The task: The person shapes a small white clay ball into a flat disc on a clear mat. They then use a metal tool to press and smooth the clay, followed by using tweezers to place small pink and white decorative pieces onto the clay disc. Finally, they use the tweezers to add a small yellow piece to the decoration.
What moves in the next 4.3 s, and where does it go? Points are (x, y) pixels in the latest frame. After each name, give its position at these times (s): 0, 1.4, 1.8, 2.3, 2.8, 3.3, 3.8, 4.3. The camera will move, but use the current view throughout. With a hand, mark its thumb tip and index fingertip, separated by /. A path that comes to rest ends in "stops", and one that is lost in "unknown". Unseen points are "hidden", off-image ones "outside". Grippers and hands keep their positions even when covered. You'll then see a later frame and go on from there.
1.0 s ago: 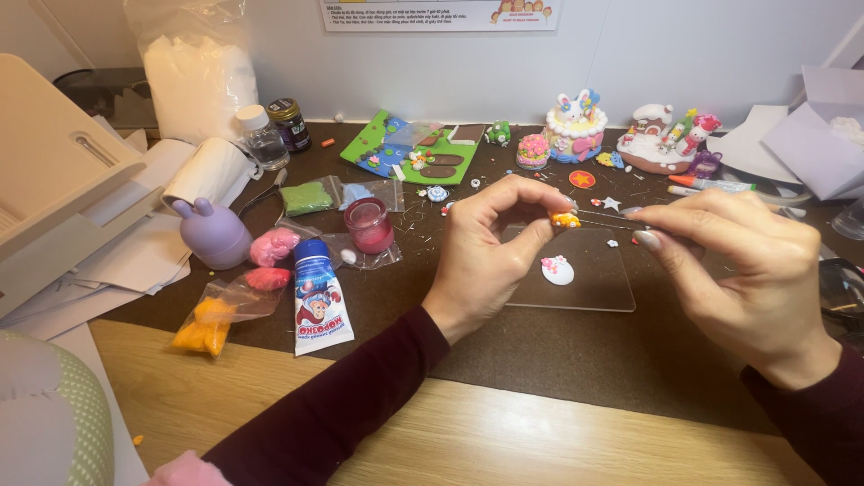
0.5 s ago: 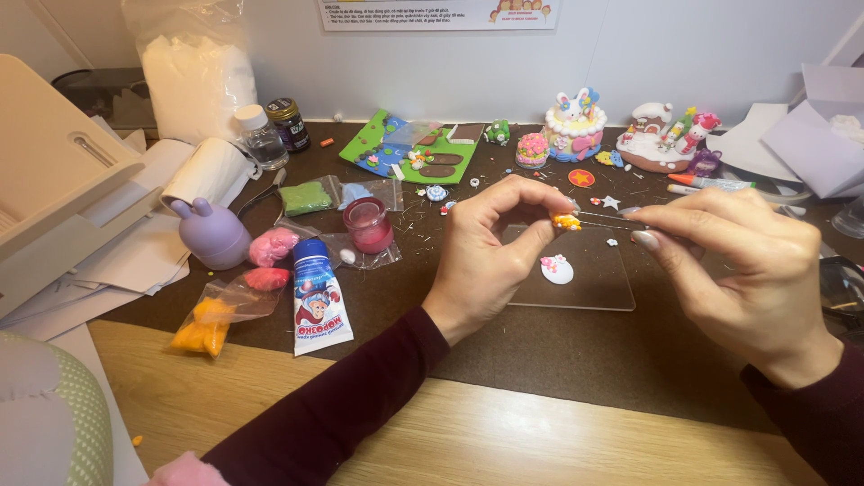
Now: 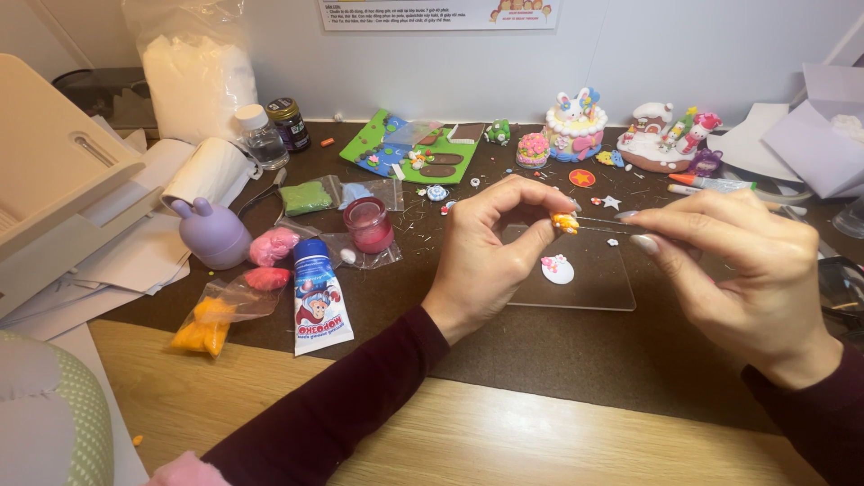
yellow and white cluster of clay decorations: (566, 223) (564, 226) (564, 227) (569, 226) (575, 225) (574, 221) (569, 222) (475, 225)
tiny yellow decorative piece: hidden hidden hidden hidden hidden hidden (583, 212) (566, 226)
left hand: (560, 221)/(570, 212) (547, 226)/(570, 215) (551, 228)/(570, 220) (560, 230)/(574, 224) (569, 231)/(578, 226) (564, 225)/(574, 221) (567, 228)/(571, 222) (484, 226)/(486, 213)

